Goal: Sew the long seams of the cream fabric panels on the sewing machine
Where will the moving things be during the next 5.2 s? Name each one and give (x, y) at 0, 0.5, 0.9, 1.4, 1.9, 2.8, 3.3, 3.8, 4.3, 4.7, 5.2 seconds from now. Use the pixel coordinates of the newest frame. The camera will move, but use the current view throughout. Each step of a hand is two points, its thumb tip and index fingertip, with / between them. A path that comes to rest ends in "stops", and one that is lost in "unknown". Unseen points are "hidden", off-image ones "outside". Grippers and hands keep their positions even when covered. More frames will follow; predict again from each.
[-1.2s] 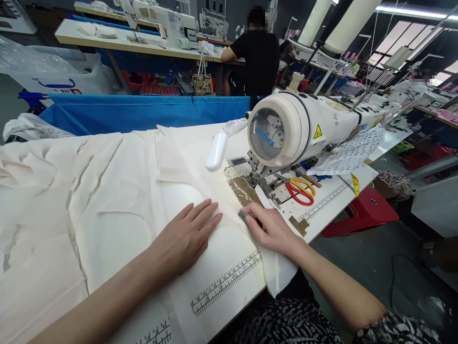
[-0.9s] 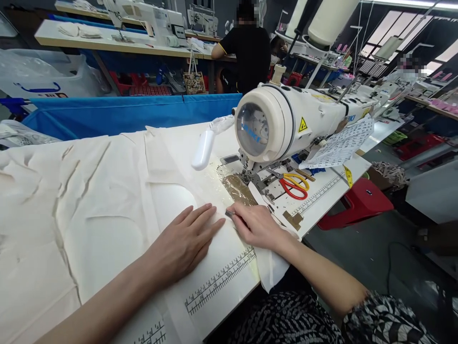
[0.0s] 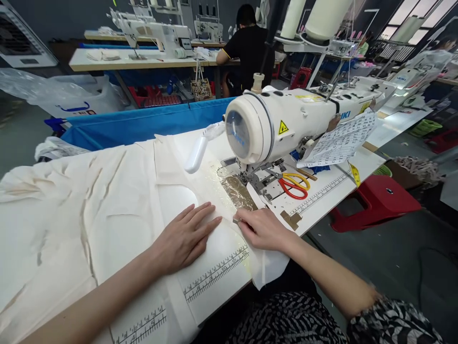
cream fabric panel: (197, 197) (204, 202) (203, 205) (195, 202) (194, 204) stops
small metal thread snips: (236, 221) (235, 219) (238, 221) (223, 213) (224, 215) (237, 222) (232, 218) (230, 220) (230, 219) (228, 218) (232, 219)
left hand: (204, 235)/(221, 219) (219, 243)/(233, 224) (219, 247)/(234, 227) (209, 236)/(215, 218) (216, 245)/(222, 223) (225, 251)/(222, 224) (225, 254)/(230, 228) (224, 253)/(229, 228) (220, 244)/(226, 223) (219, 249)/(228, 227) (217, 250)/(227, 228)
right hand: (241, 222)/(237, 223) (240, 221)/(236, 221) (245, 227)/(243, 230) (230, 220)/(225, 219) (228, 218)/(225, 218) (241, 223)/(241, 227) (237, 222)/(233, 221) (237, 225)/(235, 227) (237, 225)/(234, 226) (235, 220)/(232, 221) (238, 217)/(235, 221)

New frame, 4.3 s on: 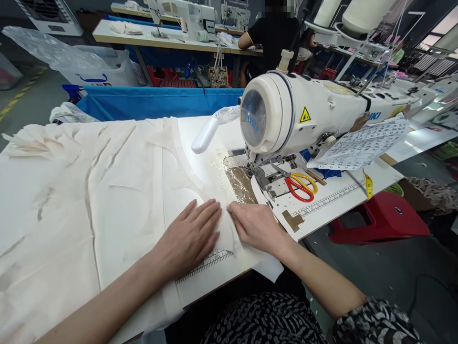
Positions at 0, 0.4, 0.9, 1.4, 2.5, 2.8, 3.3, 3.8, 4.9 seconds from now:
small metal thread snips: (230, 209) (228, 208) (232, 210) (231, 210) (224, 206) (224, 207) (227, 209) (232, 210) (241, 215)
left hand: (216, 232)/(225, 213) (214, 237)/(227, 217) (212, 237)/(226, 217) (214, 238)/(227, 217) (209, 235)/(222, 215) stops
right hand: (236, 216)/(233, 217) (234, 211)/(231, 212) (238, 209)/(234, 212) (236, 213)/(232, 213) (228, 208)/(225, 208) (229, 211)/(226, 213) (233, 213)/(226, 211) (236, 212)/(231, 211) (249, 218)/(248, 225)

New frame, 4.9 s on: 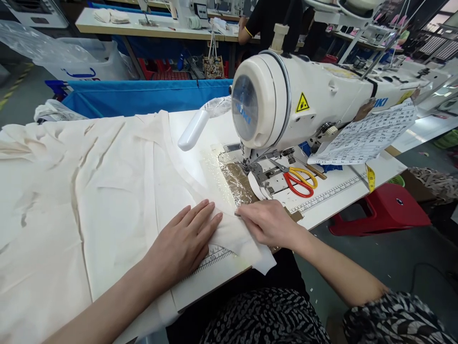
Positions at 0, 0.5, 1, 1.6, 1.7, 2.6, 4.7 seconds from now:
cream fabric panel: (186, 188) (183, 188) (184, 189) (184, 189) (183, 188) (187, 190) (229, 214)
small metal thread snips: (238, 213) (217, 201) (216, 201) (226, 204) (226, 204) (232, 204) hidden
left hand: (204, 236)/(220, 216) (204, 229)/(215, 209) (205, 230)/(215, 210) (213, 231)/(221, 212) (214, 230)/(222, 212) (212, 231)/(222, 212) (213, 226)/(211, 212)
right hand: (246, 217)/(245, 224) (222, 206)/(220, 205) (219, 204)/(219, 205) (230, 205)/(227, 206) (230, 205)/(227, 205) (237, 204)/(234, 206) unknown

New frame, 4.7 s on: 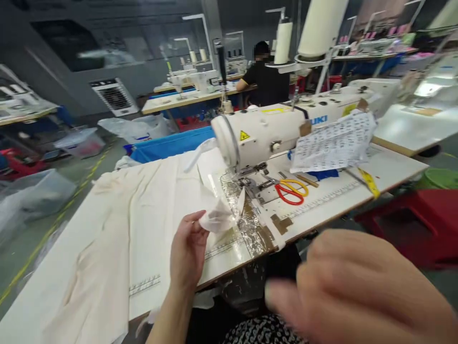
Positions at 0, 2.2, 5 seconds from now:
cream fabric panel: (211, 212) hidden (208, 279)

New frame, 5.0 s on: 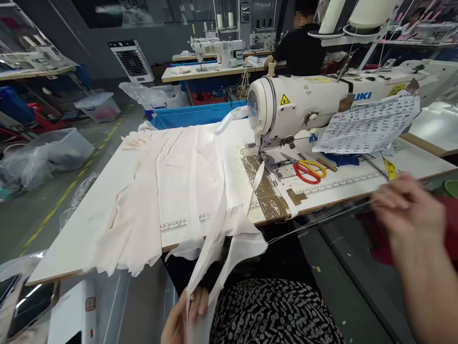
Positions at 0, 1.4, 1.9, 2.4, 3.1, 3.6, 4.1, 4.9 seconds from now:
cream fabric panel: (222, 234) hidden (217, 202) (217, 202) (217, 202) (217, 202) (217, 202) (220, 206)
red and yellow scissors: (307, 169) (307, 169) (303, 170) (313, 201) (266, 219) (294, 191) (320, 165) (320, 165)
right hand: (412, 180)/(426, 187) (227, 219)/(230, 225) (309, 172)/(305, 171) (302, 200)/(300, 194) (257, 218)/(269, 216) unknown

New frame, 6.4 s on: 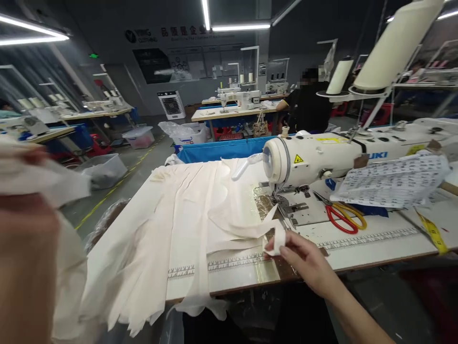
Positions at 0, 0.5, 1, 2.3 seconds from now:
cream fabric panel: (233, 225) (231, 223) (220, 214) hidden
right hand: (278, 243)/(271, 248) (257, 231)/(257, 235) (286, 316)/(284, 322) (281, 284)/(282, 302)

